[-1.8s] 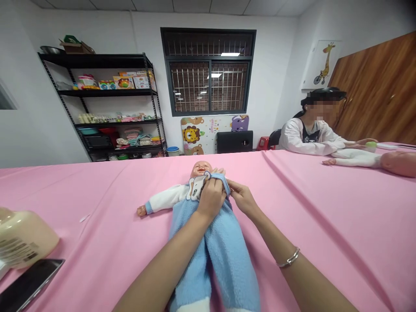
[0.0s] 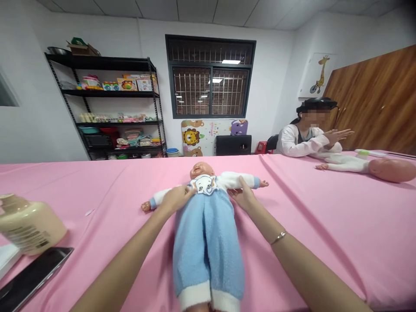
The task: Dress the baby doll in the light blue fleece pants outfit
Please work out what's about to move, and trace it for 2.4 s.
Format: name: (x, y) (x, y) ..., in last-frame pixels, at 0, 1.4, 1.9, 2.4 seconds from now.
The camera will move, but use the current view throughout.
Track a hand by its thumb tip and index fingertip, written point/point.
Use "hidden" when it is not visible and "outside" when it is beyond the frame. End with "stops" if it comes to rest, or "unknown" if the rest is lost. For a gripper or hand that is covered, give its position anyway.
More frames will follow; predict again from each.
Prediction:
left hand: (195, 186)/(189, 192) (184, 206)/(184, 199) (180, 206)/(179, 205) (180, 204)/(181, 195)
right hand: (238, 178)/(234, 179) (213, 203)/(217, 207) outside (207, 194)/(207, 184)

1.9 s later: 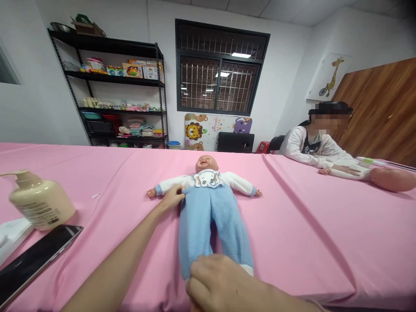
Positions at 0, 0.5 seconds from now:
left hand: (185, 196)/(184, 195) (185, 194)/(186, 185)
right hand: (187, 300)/(200, 295) (212, 187)/(212, 177)

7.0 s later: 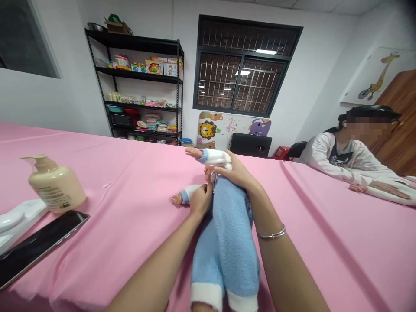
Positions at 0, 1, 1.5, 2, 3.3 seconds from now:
baby doll in light blue fleece outfit: (221, 203) (210, 200) (213, 200) stops
left hand: (212, 183)/(213, 195) (193, 182)/(191, 176) (188, 183)/(191, 182) (200, 184)/(193, 177) (194, 179)/(196, 182)
right hand: (216, 167)/(223, 151) (251, 174)/(259, 177) (243, 188)/(247, 186) (239, 187)/(244, 192) (212, 221)/(219, 226)

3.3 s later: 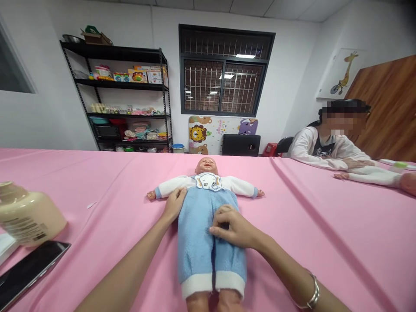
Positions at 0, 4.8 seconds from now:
left hand: (186, 188)/(189, 191) (187, 177)/(188, 182)

